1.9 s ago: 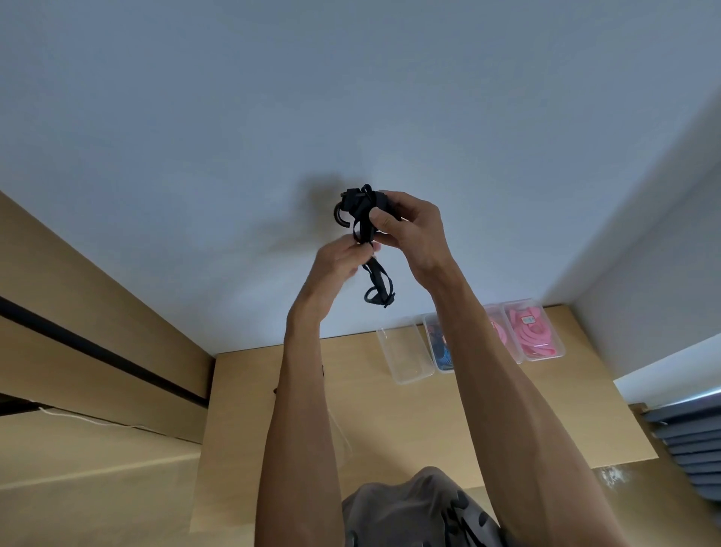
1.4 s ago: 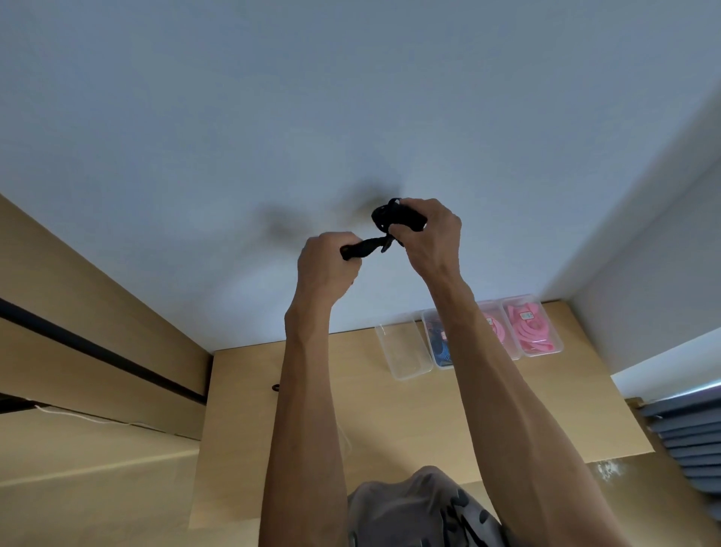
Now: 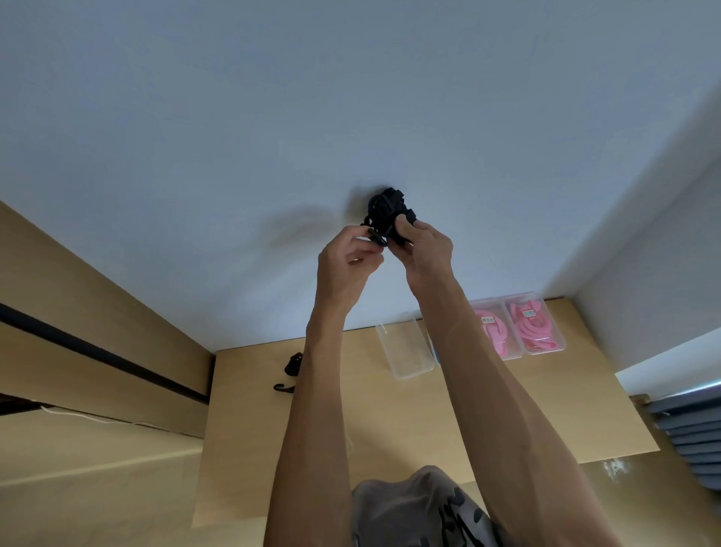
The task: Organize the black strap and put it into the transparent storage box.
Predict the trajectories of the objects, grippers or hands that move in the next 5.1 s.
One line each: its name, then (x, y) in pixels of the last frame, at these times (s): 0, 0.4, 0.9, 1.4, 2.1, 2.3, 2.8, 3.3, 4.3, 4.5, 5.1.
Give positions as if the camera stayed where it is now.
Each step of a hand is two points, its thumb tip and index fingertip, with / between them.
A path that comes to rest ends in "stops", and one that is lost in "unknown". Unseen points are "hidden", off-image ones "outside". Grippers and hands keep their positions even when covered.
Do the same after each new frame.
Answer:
black strap with hooks: (388, 214) (385, 219) (358, 261) (355, 264) (369, 256) (373, 259) (403, 342) (405, 336) (392, 339) stops
left hand: (380, 258)/(378, 238) (390, 247)/(385, 253) (361, 223)/(356, 235) (346, 239)/(353, 238) (363, 257)/(359, 228) (371, 263)/(364, 234) (395, 344)/(402, 319) (396, 336)/(397, 319) (381, 342)/(384, 329) (379, 338)/(378, 329) (369, 341)/(370, 329)
right hand: (395, 223)/(397, 226) (399, 231)/(399, 221) (375, 261)/(364, 250) (370, 257)/(360, 253) (384, 239)/(372, 245) (373, 258)/(375, 258) (401, 347)/(403, 337) (404, 331)/(415, 325) (403, 339)/(399, 341) (399, 341)/(394, 337) (397, 340)/(394, 326)

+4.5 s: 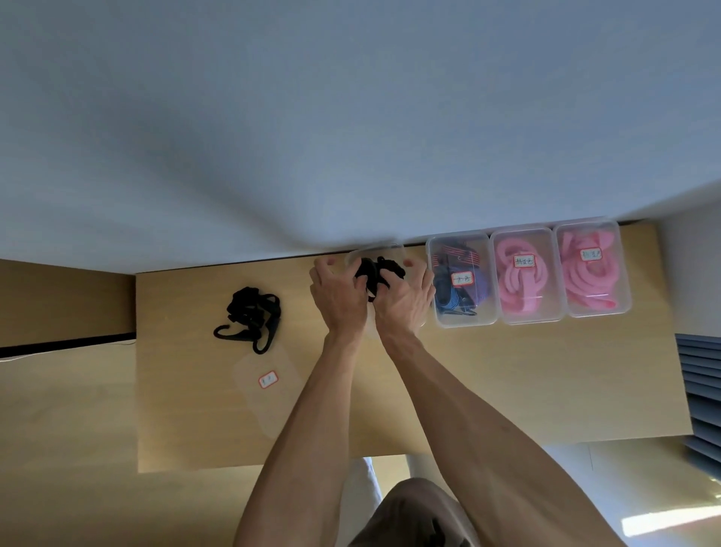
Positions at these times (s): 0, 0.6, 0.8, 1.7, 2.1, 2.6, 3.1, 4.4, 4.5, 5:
black strap with hooks: (254, 316) (254, 316) (254, 316) (260, 272) (314, 306) (356, 333) (357, 316) (296, 264) (277, 237) (333, 285)
left hand: (358, 278)/(358, 263) (341, 284)/(345, 266) (286, 308)/(279, 286) (195, 295)/(202, 280) (279, 341)/(293, 324) (298, 309)/(384, 312) unknown
right hand: (386, 285)/(380, 279) (383, 288)/(381, 264) (339, 300)/(332, 274) (306, 321)/(299, 303) (298, 308)/(269, 282) (398, 295)/(411, 132) unknown

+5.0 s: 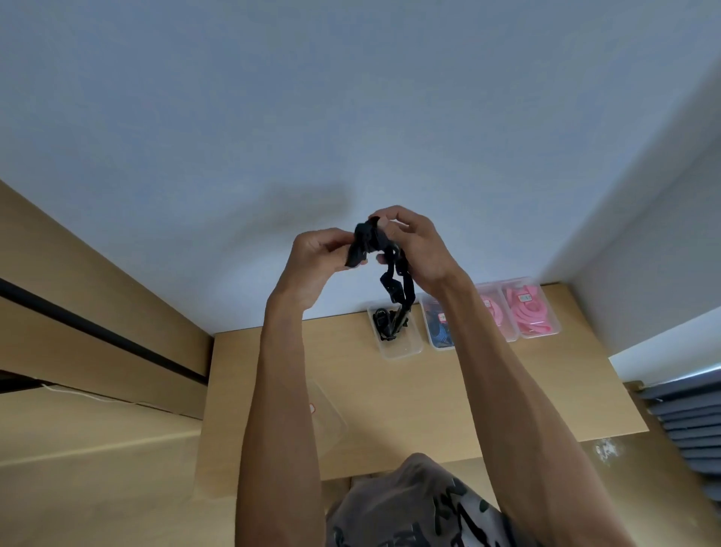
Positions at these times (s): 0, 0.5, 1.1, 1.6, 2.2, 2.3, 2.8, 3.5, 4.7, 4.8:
black strap with hooks: (377, 250) (358, 254) (374, 246) (365, 240) (343, 242) (344, 247) (386, 282) (388, 274) (385, 284) (391, 291)
left hand: (358, 253)/(366, 244) (337, 252)/(345, 246) (360, 259)/(366, 252) (354, 249)/(357, 241) (326, 253)/(332, 248) (326, 254)/(333, 249) (366, 283)/(376, 275) (373, 276)/(380, 274) (365, 281)/(372, 285) (373, 293)/(378, 300)
right hand: (377, 227)/(370, 228) (368, 288)/(358, 263) (379, 226)/(366, 225) (372, 239)/(365, 234) (352, 279)/(372, 280) (357, 274)/(373, 283) (361, 239)/(362, 237) (378, 233)/(381, 245) (396, 276)/(392, 288) (402, 284)/(396, 298)

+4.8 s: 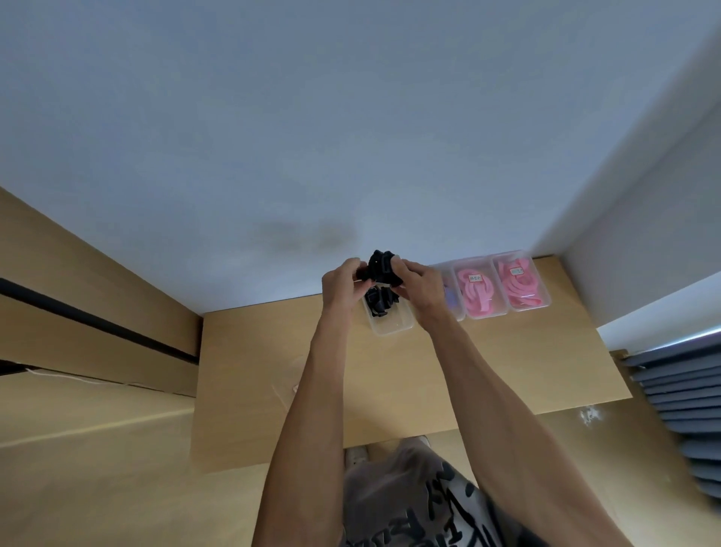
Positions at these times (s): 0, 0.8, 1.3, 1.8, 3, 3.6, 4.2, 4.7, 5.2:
black strap with hooks: (381, 267) (392, 308) (380, 315) (377, 317) (376, 324) stops
transparent lid with label: (293, 391) (293, 391) (293, 391) (293, 391) (304, 383) (323, 371) (370, 304) (374, 308) (372, 302)
left hand: (362, 270)/(368, 276) (386, 316)/(383, 312) (372, 329)/(370, 319) (369, 331)/(369, 318) (300, 382)/(281, 387) (302, 366)/(303, 363) (346, 293)/(354, 291) (350, 310)/(357, 309) (346, 309)/(354, 305)
right hand: (392, 260)/(386, 275) (405, 302)/(400, 315) (388, 310)/(391, 311) (393, 318)/(386, 322) (339, 365)/(330, 357) (344, 365)/(347, 352) (395, 310)/(396, 303) (400, 311)/(398, 304) (397, 304)/(391, 302)

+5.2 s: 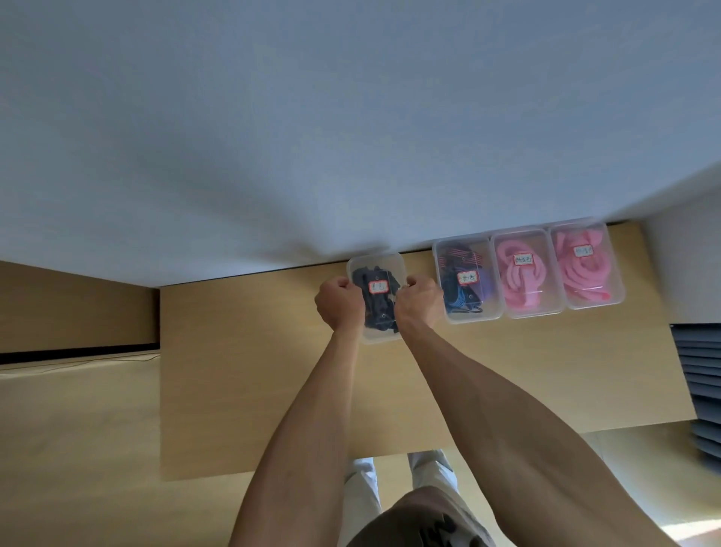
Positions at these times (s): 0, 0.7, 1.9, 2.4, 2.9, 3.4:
black strap with hooks: (374, 282) (374, 282) (374, 282) (392, 276) (403, 272) (402, 273)
black strap with hooks: (381, 315) (381, 315) (381, 315) (404, 305) (418, 299) (416, 296)
transparent storage box: (379, 298) (379, 298) (379, 298) (400, 289) (411, 286) (410, 283)
transparent lid with label: (379, 294) (378, 295) (384, 289) (403, 285) (418, 283) (417, 282)
left hand: (344, 299)/(353, 298) (344, 264)/(348, 266) (358, 327)/(366, 328) (384, 308)/(377, 290) (430, 306)/(407, 277) (433, 304)/(417, 279)
right hand: (412, 293)/(404, 287) (407, 263)/(402, 269) (411, 327)/(412, 307) (463, 314)/(460, 288) (464, 317)/(466, 274) (481, 319)/(480, 277)

